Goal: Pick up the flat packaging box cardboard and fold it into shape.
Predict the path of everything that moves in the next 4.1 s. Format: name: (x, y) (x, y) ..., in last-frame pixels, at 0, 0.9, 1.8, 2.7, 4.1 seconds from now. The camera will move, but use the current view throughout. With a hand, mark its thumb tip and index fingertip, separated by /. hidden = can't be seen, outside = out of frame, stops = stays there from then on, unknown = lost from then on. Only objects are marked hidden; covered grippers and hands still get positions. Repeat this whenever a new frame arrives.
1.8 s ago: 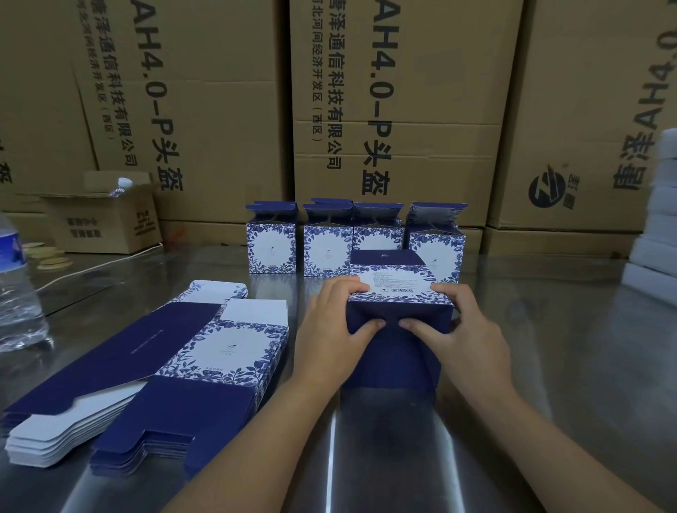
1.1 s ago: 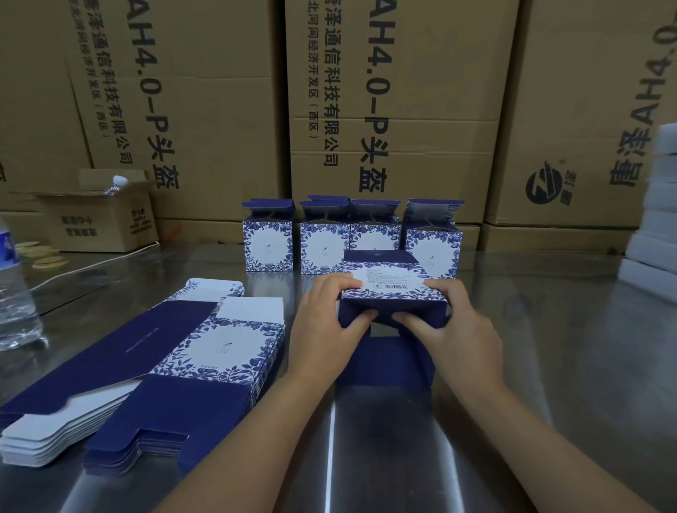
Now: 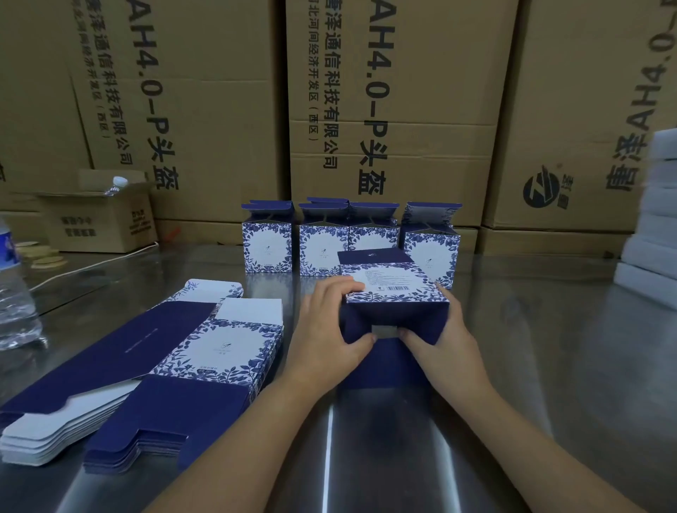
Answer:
blue and white floral box: (389, 322) (399, 321) (385, 314) (386, 299) (381, 282)
left hand: (370, 334)/(364, 286) (376, 331)/(370, 278) (362, 335)/(350, 270) (383, 339)/(343, 258) (360, 291)/(340, 277)
right hand: (401, 328)/(431, 278) (410, 328)/(427, 295) (391, 331)/(431, 269) (424, 293)/(424, 267) (436, 293)/(424, 281)

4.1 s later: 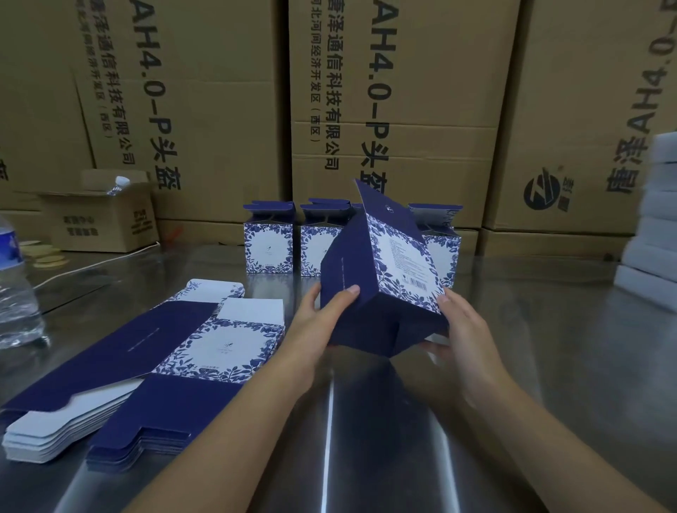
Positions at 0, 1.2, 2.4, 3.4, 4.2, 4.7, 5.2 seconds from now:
blue and white floral box: (382, 283) (397, 267) (396, 297) (399, 293) (395, 321) (387, 319) (386, 317)
left hand: (361, 292)/(341, 278) (327, 267)/(343, 253) (342, 270)/(366, 281) (343, 303)/(358, 277) (360, 301)/(350, 253) (351, 297)/(356, 287) (349, 290)/(356, 287)
right hand: (437, 295)/(425, 282) (451, 271)/(416, 265) (438, 272)/(417, 285) (443, 280)/(431, 280) (432, 299)/(454, 290) (425, 303)/(421, 285) (424, 301)/(420, 288)

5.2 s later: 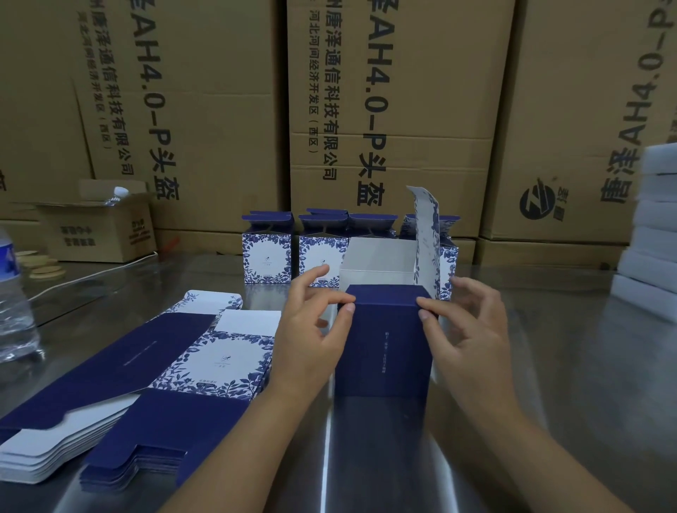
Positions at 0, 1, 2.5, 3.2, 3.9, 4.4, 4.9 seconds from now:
blue and white floral box: (385, 330) (403, 327) (396, 329) (391, 326) (391, 322) (383, 331) (373, 335)
left hand: (348, 302)/(355, 300) (381, 313)/(381, 314) (366, 311)/(367, 311) (362, 309)/(362, 310) (359, 312)/(359, 312) (342, 300)/(338, 265) (293, 284)/(303, 278)
right hand: (423, 313)/(419, 301) (401, 320)/(390, 315) (416, 318)/(404, 309) (433, 320)/(417, 308) (443, 319)/(425, 310) (447, 298)/(434, 311) (443, 299)/(421, 303)

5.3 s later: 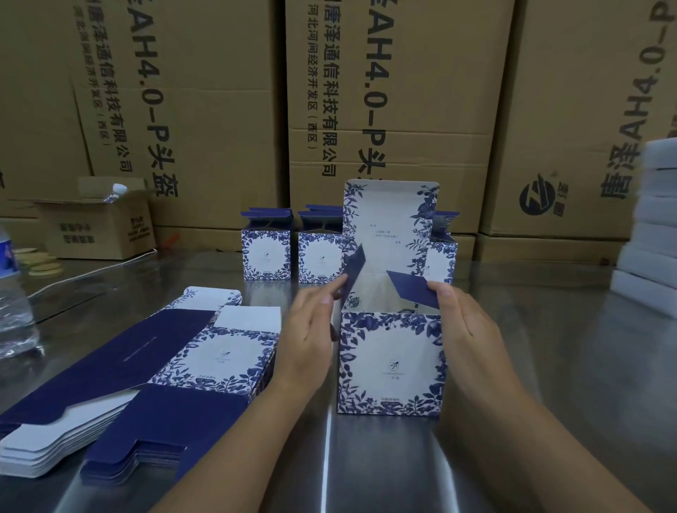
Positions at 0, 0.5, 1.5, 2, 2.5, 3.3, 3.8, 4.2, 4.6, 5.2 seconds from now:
blue and white floral box: (390, 341) (394, 344) (385, 339) (383, 340) (395, 347) (379, 341) (381, 343) (387, 345) (411, 361) (407, 372)
left hand: (324, 292)/(349, 273) (338, 317)/(357, 288) (360, 302)/(368, 300) (362, 304)/(371, 304) (377, 308)/(384, 312) (324, 298)/(330, 289) (343, 285)/(325, 284) (327, 284)/(327, 290) (346, 293)/(350, 288) (347, 295)/(352, 281)
right hand: (451, 283)/(421, 296) (445, 291)/(433, 275) (399, 310)/(393, 308) (397, 309)/(391, 310) (392, 310)/(387, 317) (400, 304)/(400, 314) (448, 287)/(416, 284) (513, 271)/(470, 268) (457, 280)/(449, 286) (438, 297)/(429, 281)

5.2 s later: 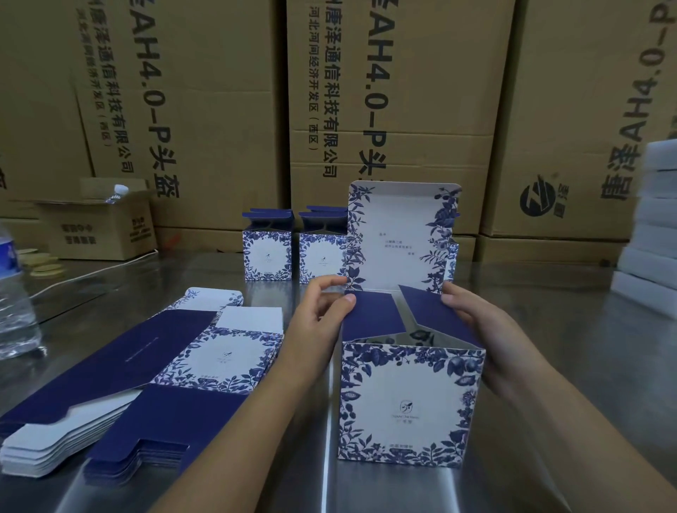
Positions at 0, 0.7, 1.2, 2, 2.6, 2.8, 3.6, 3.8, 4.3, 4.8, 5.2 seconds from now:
blue and white floral box: (408, 372) (408, 373) (393, 355) (390, 343) (389, 343) (389, 343) (391, 342) (392, 343) (390, 339) (390, 337) (376, 312)
left hand: (349, 296)/(354, 282) (341, 288)/(353, 293) (335, 287)/(342, 275) (364, 304)/(369, 292) (370, 308)/(381, 294) (377, 312)/(383, 296) (382, 305)/(393, 301) (377, 306)/(388, 297) (366, 308)/(373, 297) (358, 304)/(367, 296) (351, 284)/(358, 278)
right hand: (439, 298)/(431, 282) (456, 292)/(434, 296) (433, 295)/(426, 297) (425, 295)/(421, 297) (408, 311)/(406, 292) (397, 319)/(400, 298) (387, 310)/(386, 302) (398, 315)/(402, 303) (413, 316)/(416, 300) (419, 313)/(420, 299) (408, 295)/(409, 282)

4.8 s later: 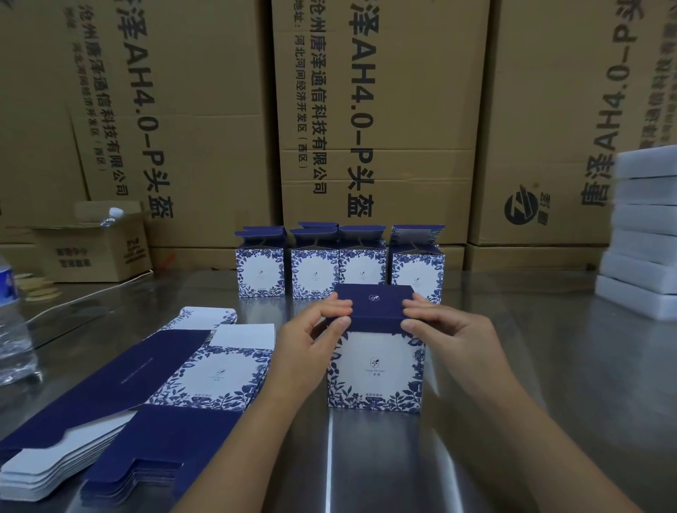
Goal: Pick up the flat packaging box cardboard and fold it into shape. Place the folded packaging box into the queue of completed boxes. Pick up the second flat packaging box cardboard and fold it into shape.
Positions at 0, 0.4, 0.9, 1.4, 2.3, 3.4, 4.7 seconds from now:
blue and white floral box: (376, 349) (363, 319) (293, 285) (260, 277) (239, 269) stops
flat blue floral box cardboard: (166, 388) (166, 388) (166, 388) (166, 388) (166, 388) (189, 393) (260, 338)
left hand: (345, 318)/(353, 311) (339, 299)/(345, 293) (272, 269)/(275, 266) (242, 261)/(244, 260) (224, 284)/(207, 258) (132, 368)/(112, 392) (160, 314)/(164, 329)
right hand: (402, 325)/(402, 312) (394, 307)/(394, 295) (317, 276)/(317, 269) (286, 268)/(286, 264) (269, 276)/(286, 246) (247, 388)/(267, 413) (341, 313)/(337, 320)

